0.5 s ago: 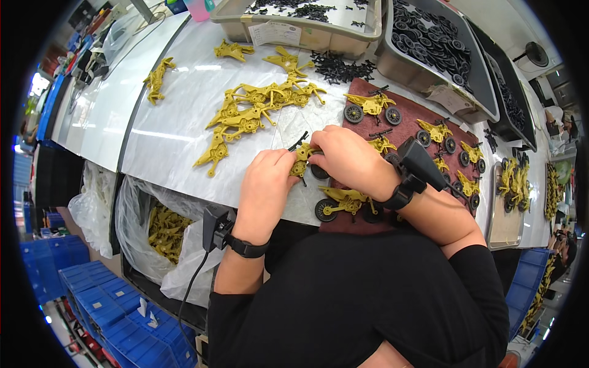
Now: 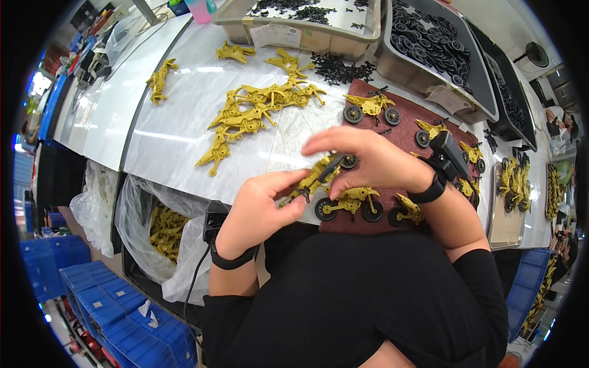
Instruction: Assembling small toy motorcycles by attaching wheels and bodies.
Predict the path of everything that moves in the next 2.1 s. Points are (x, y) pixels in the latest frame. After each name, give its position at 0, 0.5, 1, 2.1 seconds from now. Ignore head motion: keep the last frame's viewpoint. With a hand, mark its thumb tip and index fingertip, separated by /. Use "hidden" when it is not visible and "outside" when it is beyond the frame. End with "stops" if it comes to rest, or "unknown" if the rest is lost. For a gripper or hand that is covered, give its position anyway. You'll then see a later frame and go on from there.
yellow toy motorcycle: (315, 178) (352, 193) (356, 187) (379, 167)
left hand: (303, 200)/(303, 176) (343, 205)/(342, 180) (349, 209)/(336, 178) (361, 214)/(356, 139)
right hand: (328, 197)/(310, 151) (353, 220)/(350, 179) (370, 203)/(366, 166) (394, 177)/(387, 155)

